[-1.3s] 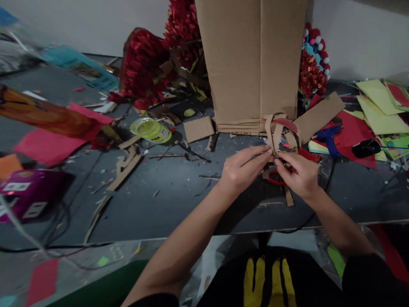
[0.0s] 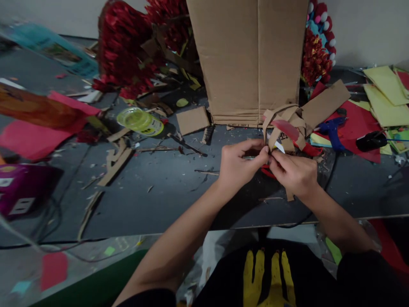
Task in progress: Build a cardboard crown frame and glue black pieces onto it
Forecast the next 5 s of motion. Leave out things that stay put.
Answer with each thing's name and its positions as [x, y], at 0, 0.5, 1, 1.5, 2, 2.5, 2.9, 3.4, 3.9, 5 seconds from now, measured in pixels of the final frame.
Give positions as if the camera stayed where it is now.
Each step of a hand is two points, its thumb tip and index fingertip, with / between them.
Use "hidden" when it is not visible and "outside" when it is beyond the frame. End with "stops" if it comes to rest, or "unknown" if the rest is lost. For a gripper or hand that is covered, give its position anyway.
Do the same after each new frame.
cardboard strip crown frame: [283, 130] [281, 132] [279, 132] [281, 134] [277, 138] [270, 133] [263, 140] [272, 137] [270, 137] [261, 144]
left hand: [270, 148]/[267, 150] [267, 153]/[267, 158] [269, 152]/[268, 156] [278, 151]/[269, 150] [278, 154]/[273, 156] [274, 154]/[266, 155] [275, 161]/[272, 152] [266, 151]/[265, 139] [266, 148]/[262, 139] [279, 163]/[274, 147]
right hand: [273, 157]/[269, 153] [273, 155]/[273, 159] [276, 153]/[274, 155] [277, 152]/[276, 153] [277, 150]/[274, 153] [276, 153]/[272, 153] [282, 153]/[280, 156] [287, 153]/[286, 158] [286, 155]/[286, 159] [278, 161]/[279, 149]

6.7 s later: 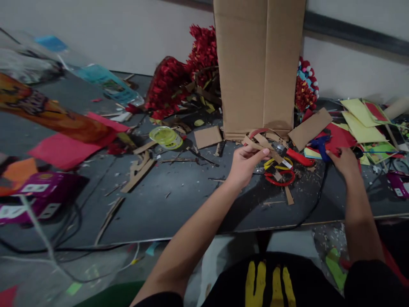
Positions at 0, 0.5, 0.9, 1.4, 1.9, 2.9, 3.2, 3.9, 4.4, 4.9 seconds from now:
cardboard strip crown frame: [265, 147] [265, 142] [271, 143] [279, 153] [283, 149] [284, 148] [284, 149] [284, 155] [285, 155] [284, 160]
blue hot glue gun: [321, 143] [330, 143] [343, 126] [309, 135] [311, 135] [320, 134] [319, 134] [315, 134] [317, 135] [321, 135]
left hand: [270, 151]/[267, 150] [271, 151]/[269, 149] [279, 161]/[279, 159] [281, 173]/[286, 169] [283, 162]/[278, 168] [284, 170]/[285, 167] [285, 172]/[285, 170] [288, 172]/[285, 175] [288, 176]/[285, 177] [289, 183]/[291, 182]
right hand: [326, 152]/[334, 150] [329, 149]/[334, 146] [329, 143]/[328, 144] [293, 154]/[294, 146] [292, 155]/[303, 146] [295, 153]/[304, 147] [295, 155]/[300, 149] [294, 155]/[298, 149] [295, 156]/[298, 151] [298, 163]/[297, 150]

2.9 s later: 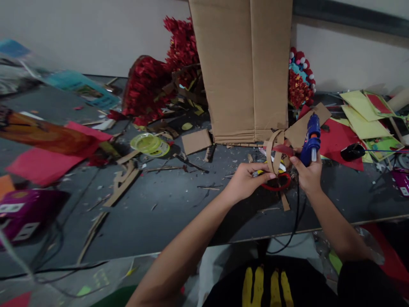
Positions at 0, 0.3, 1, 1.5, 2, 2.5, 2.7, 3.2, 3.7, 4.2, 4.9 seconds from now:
cardboard strip crown frame: [277, 152] [277, 152] [277, 159] [278, 159] [277, 165] [276, 163] [274, 160] [263, 151] [263, 152] [273, 153] [275, 162]
blue hot glue gun: [312, 139] [312, 139] [306, 139] [309, 140] [313, 142] [313, 141] [313, 138] [319, 144] [299, 154] [306, 147] [302, 150]
left hand: [277, 176]/[279, 172] [278, 179]/[279, 175] [280, 181]/[278, 182] [281, 183]/[279, 184] [283, 190]/[286, 188] [281, 189]/[286, 187] [282, 185]/[283, 182] [268, 168]/[266, 163] [277, 173]/[274, 167] [255, 159]/[250, 157] [266, 173]/[266, 167]
right hand: [289, 157]/[299, 149] [289, 158]/[296, 151] [289, 158]/[293, 151] [289, 160]/[293, 154] [292, 168]/[291, 153] [291, 168]/[296, 151] [297, 159]/[297, 147] [298, 163]/[297, 150] [275, 172]/[282, 166] [284, 167]/[288, 159] [285, 171]/[285, 160]

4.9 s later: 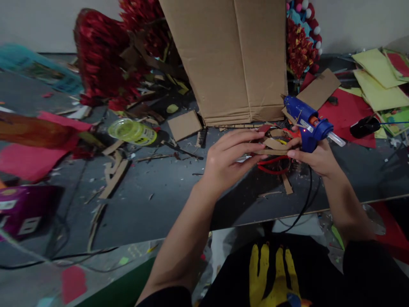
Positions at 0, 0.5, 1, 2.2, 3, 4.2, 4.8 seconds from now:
cardboard strip crown frame: [275, 142] [273, 147] [275, 149] [272, 143] [272, 143] [271, 141] [253, 119]
blue hot glue gun: [307, 122] [346, 112] [337, 179] [318, 182] [320, 181] [336, 106] [316, 101]
left hand: [265, 155]/[263, 149] [261, 158]/[267, 153] [262, 155]/[264, 145] [261, 150]/[262, 140] [260, 149]/[261, 138] [258, 144]/[260, 136] [239, 126]/[238, 119]
right hand: [286, 152]/[287, 140] [336, 135]/[322, 131] [345, 198]/[318, 186] [319, 194]/[304, 189] [322, 194]/[309, 188] [323, 114]/[329, 111] [315, 112]/[321, 101]

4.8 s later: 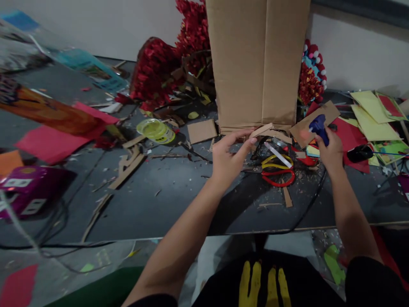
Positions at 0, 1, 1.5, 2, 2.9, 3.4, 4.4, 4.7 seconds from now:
cardboard strip crown frame: [267, 136] [261, 129] [261, 127] [264, 131] stops
blue hot glue gun: [319, 127] [311, 131] stops
red and black utility knife: [305, 160] [292, 150] [308, 148] [310, 159] [308, 155] [309, 155] [312, 148] [312, 149]
left hand: [255, 140]/[254, 134] [249, 133]/[247, 129] [248, 133]/[246, 129] [252, 138]/[251, 133] [256, 142]/[255, 137] stops
right hand: [317, 136]/[322, 127] [292, 157]/[292, 156] [309, 152]/[306, 143] [311, 165]/[306, 156] [310, 162]/[305, 152] [311, 162]/[307, 151] [324, 148]/[313, 141] [322, 148]/[313, 143]

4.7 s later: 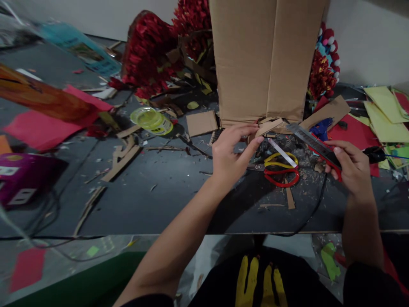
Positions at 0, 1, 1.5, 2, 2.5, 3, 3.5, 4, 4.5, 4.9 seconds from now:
cardboard strip crown frame: [272, 129] [272, 129] [274, 131] [272, 131] [272, 130] [270, 128] [278, 133] [283, 150] stops
red and black utility knife: [321, 149] [319, 149] [322, 148] [321, 149] [324, 145] [386, 116] [306, 145] stops
left hand: [261, 140]/[259, 133] [261, 140]/[259, 133] [262, 141]/[260, 134] [260, 140]/[260, 132] [259, 138]/[258, 131] [256, 135]/[256, 129] [261, 141]/[262, 135] [275, 162]/[279, 155] [274, 160]/[277, 153] [274, 161]/[275, 155]
right hand: [333, 149]/[323, 143] [333, 149]/[322, 143] [337, 147]/[327, 142] [332, 145]/[324, 143] [336, 143]/[329, 140] [386, 133]/[387, 126] [309, 150]/[307, 143] [302, 158]/[293, 150] [297, 162]/[290, 150] [297, 164]/[292, 151]

